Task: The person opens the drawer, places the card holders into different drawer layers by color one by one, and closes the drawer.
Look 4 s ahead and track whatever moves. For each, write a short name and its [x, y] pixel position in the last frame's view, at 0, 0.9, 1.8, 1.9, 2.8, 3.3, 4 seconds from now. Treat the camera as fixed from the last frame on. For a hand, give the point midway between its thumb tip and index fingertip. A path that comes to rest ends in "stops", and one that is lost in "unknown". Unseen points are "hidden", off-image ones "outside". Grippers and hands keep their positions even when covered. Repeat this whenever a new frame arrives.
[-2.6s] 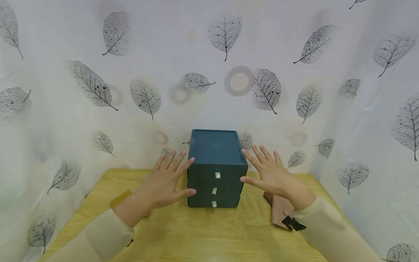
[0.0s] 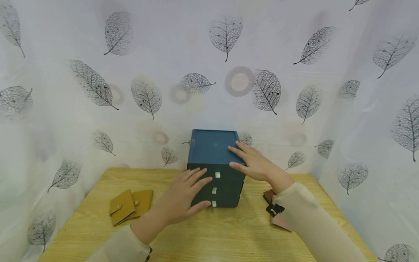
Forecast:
left hand: [210, 191] [215, 187] [216, 180] [216, 180] [220, 180] stops

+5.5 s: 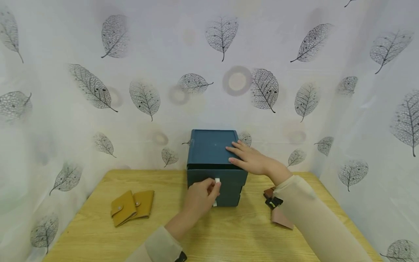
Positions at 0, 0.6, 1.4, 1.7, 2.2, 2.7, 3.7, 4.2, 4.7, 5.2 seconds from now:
left hand: [220, 187] [220, 190] [221, 196] [220, 199] [219, 201] [219, 204] [220, 206] [219, 206] [216, 214] [205, 222]

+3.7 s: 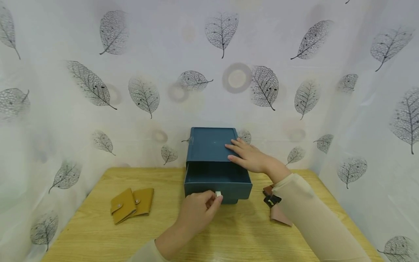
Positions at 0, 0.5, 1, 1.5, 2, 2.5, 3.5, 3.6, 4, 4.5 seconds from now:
left hand: [220, 203] [219, 203] [216, 211] [205, 219] [190, 213] [170, 203] [134, 195] [132, 195] [126, 195] [126, 196]

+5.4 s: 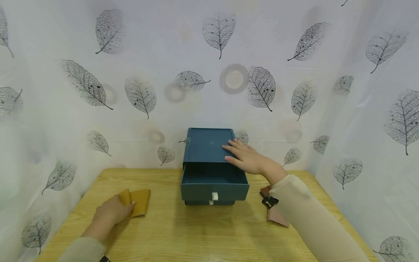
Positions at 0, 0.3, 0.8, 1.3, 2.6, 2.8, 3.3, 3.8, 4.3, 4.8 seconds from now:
mustard yellow card holder: [123, 199] [123, 199] [125, 200] [126, 196] [150, 176] [154, 173] [168, 168] [182, 162] [195, 161] [204, 164]
left hand: [125, 201] [124, 201] [125, 202] [125, 197] [148, 177] [153, 175] [167, 171] [181, 167] [194, 166] [203, 169]

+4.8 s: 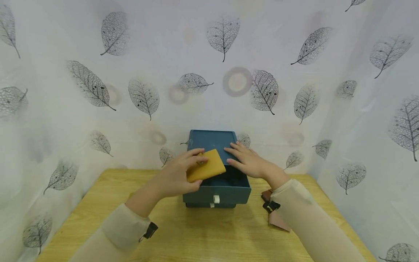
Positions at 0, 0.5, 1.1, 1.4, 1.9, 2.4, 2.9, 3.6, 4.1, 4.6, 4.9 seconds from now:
mustard yellow card holder: [206, 166] [210, 169] [207, 182] stops
left hand: [205, 171] [209, 174] [211, 173] [210, 172] [202, 173] [193, 172] [178, 173] [162, 178] [151, 182] [146, 186] [146, 188]

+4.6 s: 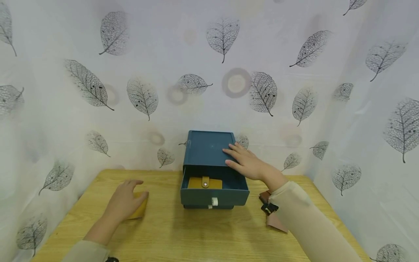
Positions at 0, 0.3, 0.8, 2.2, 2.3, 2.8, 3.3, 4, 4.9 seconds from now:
mustard yellow card holder: [139, 208] [139, 208] [140, 204] [140, 201] stops
left hand: [144, 187] [144, 189] [143, 192] [142, 201] stops

